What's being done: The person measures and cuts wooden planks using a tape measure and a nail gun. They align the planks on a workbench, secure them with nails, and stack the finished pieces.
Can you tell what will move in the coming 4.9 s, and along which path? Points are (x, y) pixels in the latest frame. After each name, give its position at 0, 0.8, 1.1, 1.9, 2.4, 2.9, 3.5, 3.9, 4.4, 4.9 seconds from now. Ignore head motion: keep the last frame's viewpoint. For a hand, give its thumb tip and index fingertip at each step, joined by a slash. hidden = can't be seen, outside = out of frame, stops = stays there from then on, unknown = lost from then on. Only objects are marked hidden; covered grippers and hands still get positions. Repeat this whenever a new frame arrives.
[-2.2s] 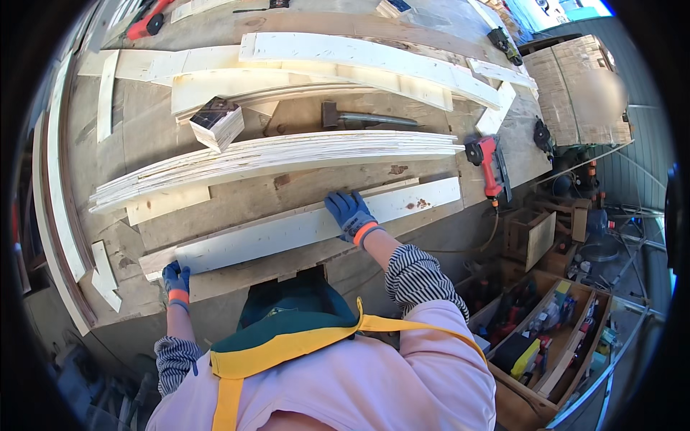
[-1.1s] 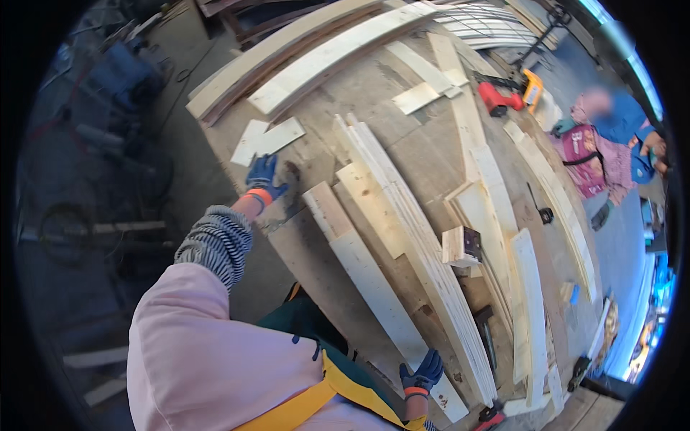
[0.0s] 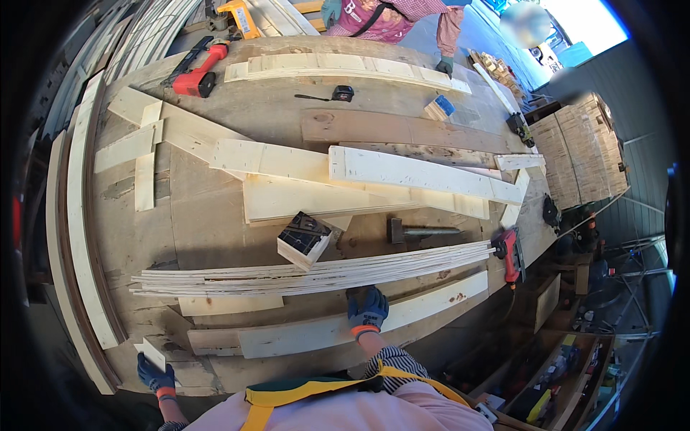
long pale wooden plank: (364, 326) (364, 326) (364, 326) (339, 321) (355, 317) (348, 252) (364, 225) (342, 227) (324, 229) (348, 213)
small wooden offcuts: (152, 353) (347, 57) hidden hidden hidden hidden hidden hidden hidden hidden
black tape measure with green blade: (343, 94) (343, 94) (343, 94) (343, 94) (343, 94) (343, 94) (343, 94) (343, 94) (340, 88) (410, 206)
left hand: (164, 366)/(137, 352) (355, 53)/(346, 55) (336, 37)/(324, 31) (262, 352)/(238, 340) (247, 342)/(220, 333) (226, 290)/(194, 273) (359, 226)/(358, 197) (347, 232)/(337, 209) (351, 232)/(342, 212) (399, 234)/(374, 206)
right hand: (352, 299)/(369, 286) (349, 298)/(365, 283) (351, 302)/(363, 286) (350, 308)/(361, 283) (383, 319)/(370, 298) (369, 265)/(368, 228) (399, 175)/(411, 147) (355, 105)/(362, 86) (336, 88)/(340, 85) (424, 211)/(401, 192)

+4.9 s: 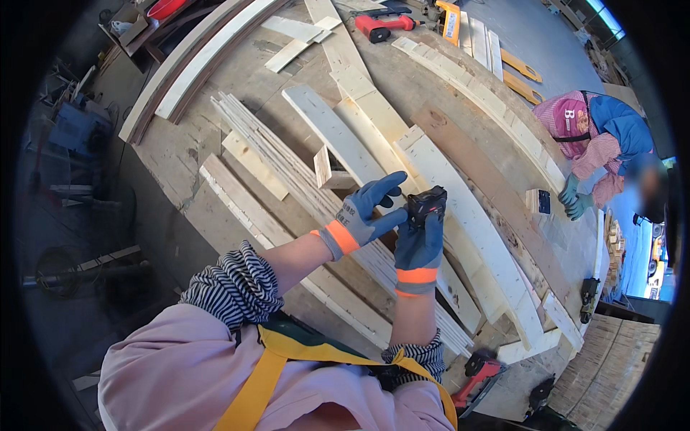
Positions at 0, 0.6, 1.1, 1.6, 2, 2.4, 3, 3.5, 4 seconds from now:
black tape measure with green blade: (427, 205) (269, 314) (251, 326) (297, 318) (325, 312) (310, 279) (318, 284) (323, 276) (319, 316)
left hand: (398, 218)/(399, 175) (272, 298)/(280, 293) (243, 313)/(245, 306) (221, 217)/(223, 225) (225, 209)/(218, 206) (251, 226)/(245, 223) (258, 206)/(250, 217) (259, 247)/(283, 222) (217, 226)/(239, 199)
right hand: (433, 216)/(432, 191) (258, 315)/(273, 280) (250, 328)/(253, 297) (336, 376)/(335, 371) (316, 308)/(319, 307) (301, 272)/(304, 275) (310, 279)/(313, 282) (318, 276)/(321, 275) (312, 314)/(313, 319)

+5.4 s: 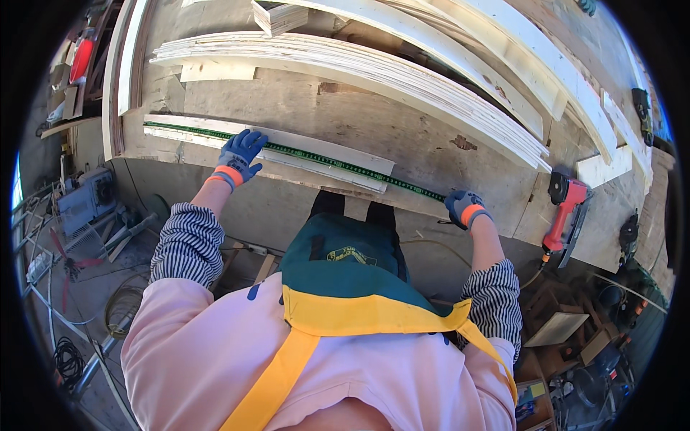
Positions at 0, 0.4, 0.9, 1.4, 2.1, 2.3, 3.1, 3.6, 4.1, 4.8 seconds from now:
long pale wooden plank: (431, 45) (431, 45) (431, 45) (431, 45) (393, 29) (394, 22) (360, 129) (327, 100) (303, 102) (308, 99)
black tape measure with green blade: (455, 204) (455, 203) (459, 206) (459, 210) (450, 206) (449, 207) (452, 210) (451, 217) (429, 202) (415, 201)
left hand: (258, 166)/(263, 135) (261, 166)/(266, 137) (326, 87)/(328, 52) (330, 101)/(325, 59) (363, 37)/(385, 7) (378, 24)/(393, 5) (325, 124)/(332, 107) (320, 127)/(319, 94) (314, 161)/(316, 143) (328, 104)/(339, 89)
right hand: (449, 202)/(449, 205) (450, 201)/(451, 203) (453, 202)/(455, 206) (451, 208)/(451, 209) (446, 202)/(447, 202) (444, 205)/(446, 205) (446, 208)/(448, 206) (444, 211)/(445, 213) (418, 197)/(419, 196) (403, 202)/(406, 201)

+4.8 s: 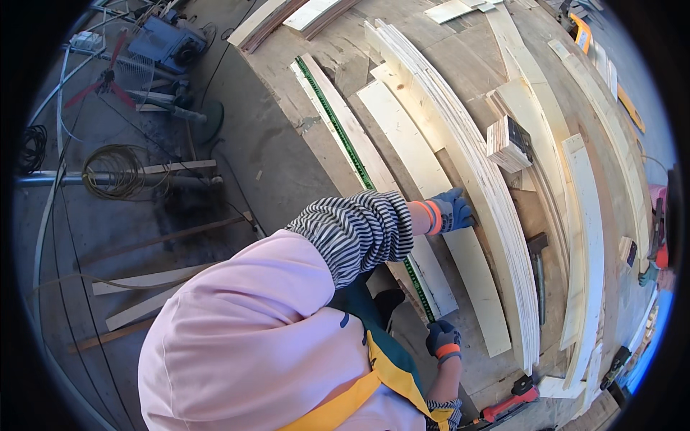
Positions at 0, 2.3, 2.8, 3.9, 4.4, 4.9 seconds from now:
long pale wooden plank: (441, 199) (383, 197) (403, 203) (417, 230) (421, 229) (421, 224)
black tape measure with green blade: (438, 332) (405, 331) (412, 329) (441, 340) (454, 347) (453, 347)
left hand: (452, 220)/(468, 219) (383, 226)/(408, 213) (401, 223)/(432, 208) (395, 227)/(430, 211) (395, 224)/(431, 204) (392, 216)/(430, 200)
right hand: (431, 327)/(431, 326) (399, 326)/(400, 323) (405, 325)/(405, 323) (437, 336)/(437, 334) (452, 343)/(452, 343) (451, 341)/(451, 344)

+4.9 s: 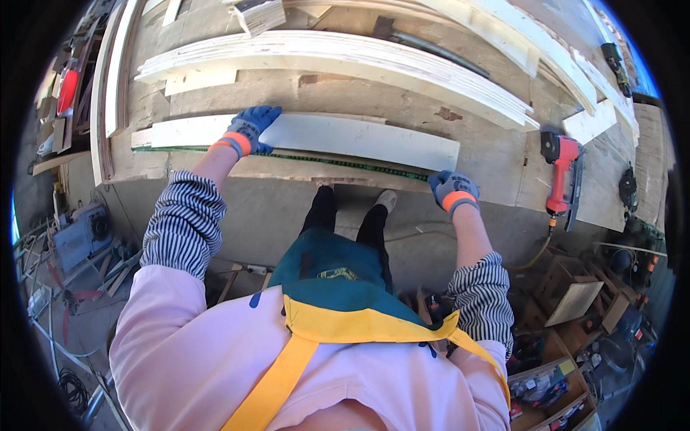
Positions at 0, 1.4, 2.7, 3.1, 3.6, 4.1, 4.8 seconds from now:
long pale wooden plank: (300, 131) (306, 134) (291, 129) (285, 128) (287, 124) stops
black tape measure with green blade: (441, 182) (437, 183) (439, 179) (440, 175) (440, 173) (439, 167) (441, 163)
left hand: (267, 151)/(277, 109) (342, 153)/(352, 118) (314, 151)/(326, 111) (307, 149)/(319, 110) (305, 147)/(317, 107) (299, 141)/(313, 102) (298, 139)/(309, 99)
right hand: (431, 179)/(439, 182) (432, 178)/(438, 181) (433, 173)/(440, 177) (435, 170)/(442, 174) (436, 168)/(443, 170) (441, 167)/(444, 167) (446, 164)/(448, 163)

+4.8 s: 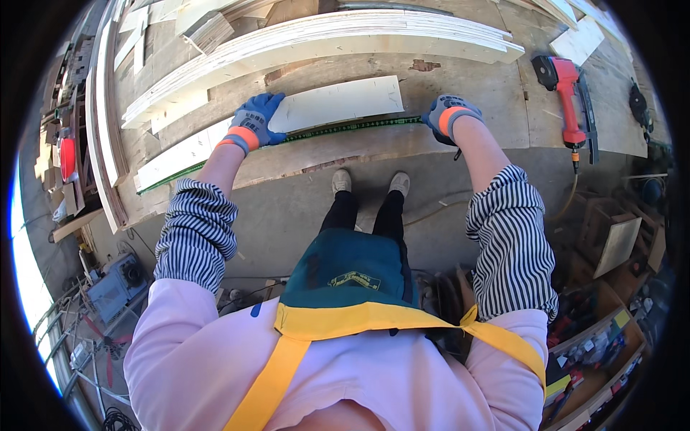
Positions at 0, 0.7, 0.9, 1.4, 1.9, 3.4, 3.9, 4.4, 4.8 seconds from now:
long pale wooden plank: (264, 120) (263, 122) (262, 122) (261, 122) (263, 121) (239, 131) (237, 130) (249, 140) (246, 146)
black tape measure with green blade: (434, 119) (433, 119) (434, 118) (434, 115) (438, 116) (395, 160) (349, 209) (233, 126) (140, 135)
left hand: (282, 134)/(282, 93) (278, 138)/(278, 97) (278, 137)/(279, 96) (279, 137)/(279, 96) (282, 137)/(282, 96) (299, 134)/(300, 94) (300, 133)/(300, 95) (324, 131)/(319, 96) (314, 145)/(308, 110)
right hand: (439, 118)/(442, 117) (428, 117)/(438, 118) (429, 116)/(438, 118) (436, 115)/(439, 116) (436, 116)/(443, 117) (392, 167)/(387, 156) (359, 231)/(340, 215) (235, 99)/(245, 97) (154, 130)/(164, 110)

